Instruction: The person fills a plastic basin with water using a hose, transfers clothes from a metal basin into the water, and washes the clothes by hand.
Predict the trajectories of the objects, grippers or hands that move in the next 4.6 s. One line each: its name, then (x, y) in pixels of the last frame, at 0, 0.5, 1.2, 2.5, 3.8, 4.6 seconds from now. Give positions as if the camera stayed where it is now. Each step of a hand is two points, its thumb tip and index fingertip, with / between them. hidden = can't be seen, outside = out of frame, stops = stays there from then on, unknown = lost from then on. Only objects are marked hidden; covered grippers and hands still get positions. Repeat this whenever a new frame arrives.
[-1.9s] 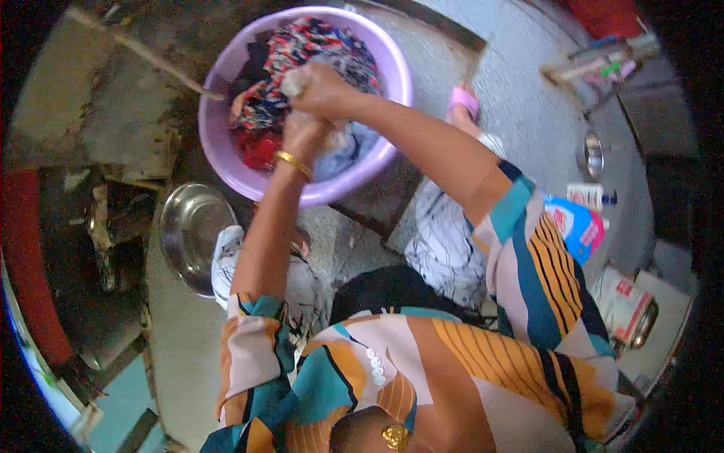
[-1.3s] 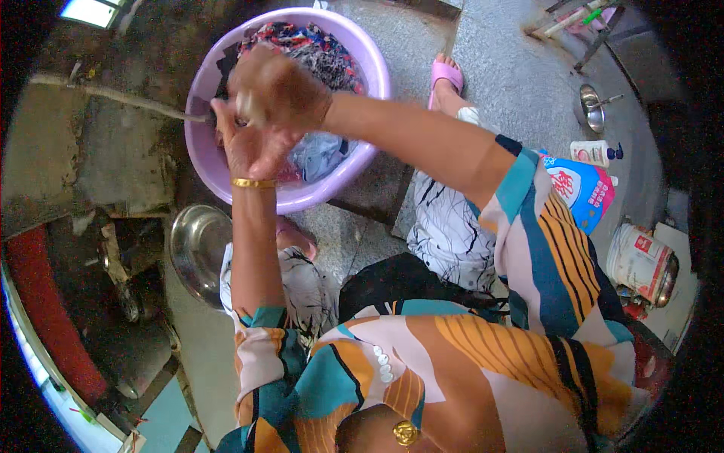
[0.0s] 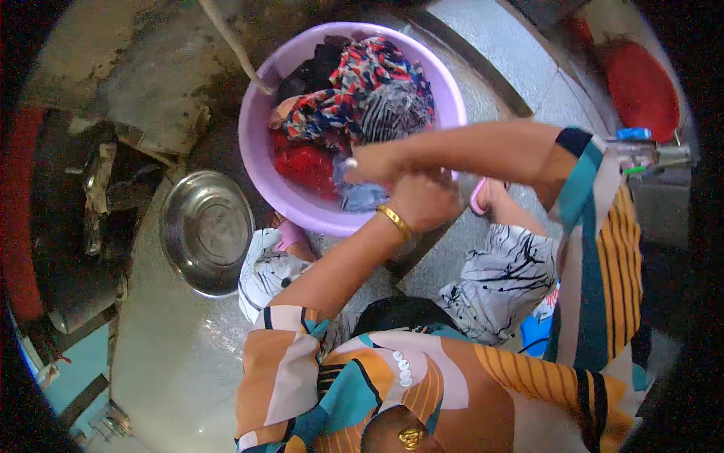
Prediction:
cream-white cloth: hidden (371, 170) (377, 159) (221, 220) stops
light blue garment: (359, 193) (359, 193) (359, 193) (359, 193) (359, 193) (383, 177)
left hand: (452, 199)/(445, 196) (422, 174)/(419, 171) (390, 151)/(389, 156) (216, 182)/(194, 168) (252, 189)/(235, 168) (369, 141)/(363, 125)
right hand: (348, 182)/(366, 181) (273, 44)/(282, 35) outside outside (306, 41)/(308, 37) (381, 171)/(376, 168)

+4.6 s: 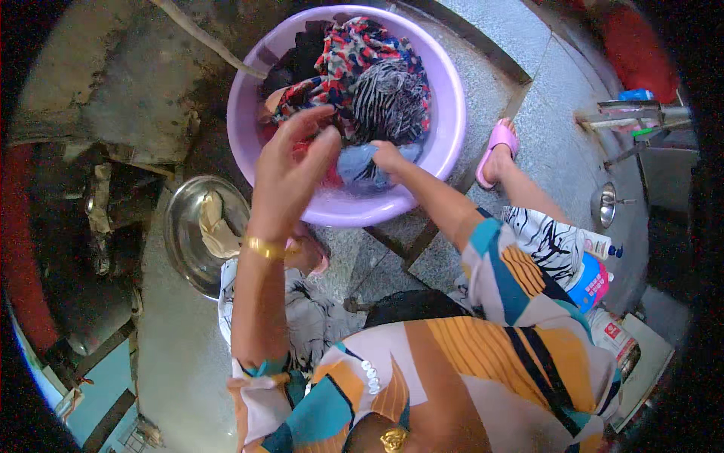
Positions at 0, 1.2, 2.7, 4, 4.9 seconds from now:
light blue garment: (366, 165) (339, 162) (372, 161) (365, 152) (357, 165)
left hand: (322, 137)/(315, 118) (319, 144)/(347, 133) (329, 184)/(338, 178) (358, 134)/(367, 134) (336, 164)/(339, 163)
right hand: (365, 158)/(360, 155) (330, 191)/(338, 157) (368, 184)/(360, 170) (390, 116)/(396, 121) (375, 165)/(368, 153)

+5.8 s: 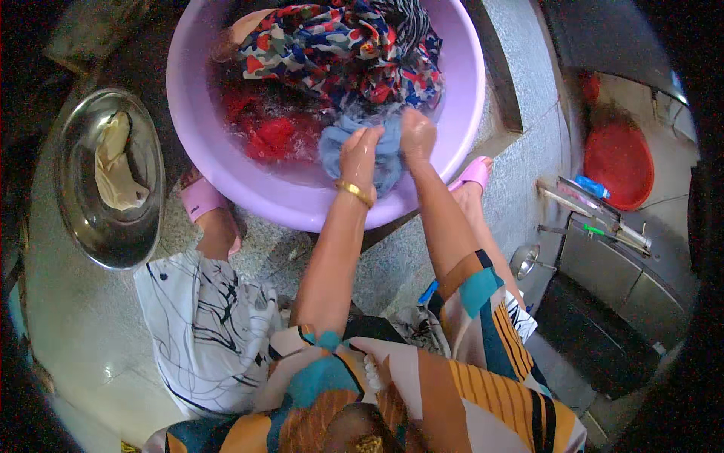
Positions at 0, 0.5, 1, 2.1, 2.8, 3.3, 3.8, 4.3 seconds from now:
light blue garment: (364, 147) (348, 137) (356, 164) (332, 116) (342, 134) (374, 129) (342, 139) (353, 162)
left hand: (369, 124)/(375, 132) (316, 144)/(307, 141) (306, 126)/(335, 117) (287, 113)/(273, 109) (353, 123)/(353, 109) (345, 123)/(349, 110) (361, 125)/(354, 97) (320, 132)/(330, 137)
right hand: (407, 114)/(404, 119) (359, 153)/(362, 134) (379, 223)/(357, 194) (408, 109)/(407, 116) (416, 139)/(409, 132) (461, 117)/(446, 104) (353, 143)/(364, 127) (369, 150)/(362, 141)

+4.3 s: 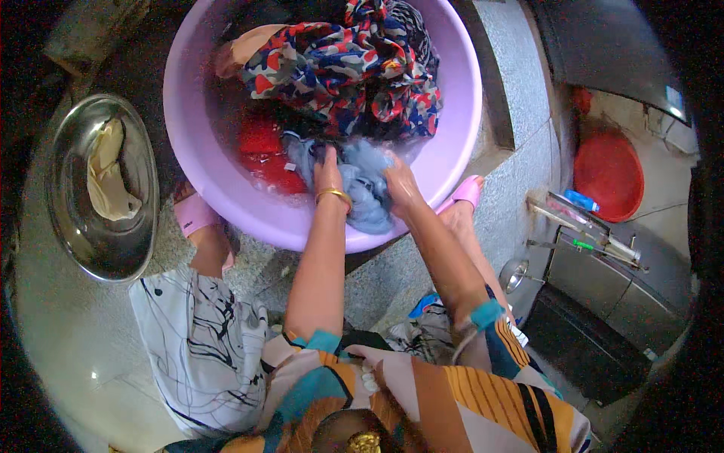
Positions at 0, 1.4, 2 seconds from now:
light blue garment: (356, 179) (357, 154) (365, 176)
left hand: (325, 147)/(334, 152) (345, 164)/(331, 163) (320, 138)/(354, 137)
right hand: (373, 168)/(366, 158) (371, 159)/(379, 142) (381, 201)/(388, 175)

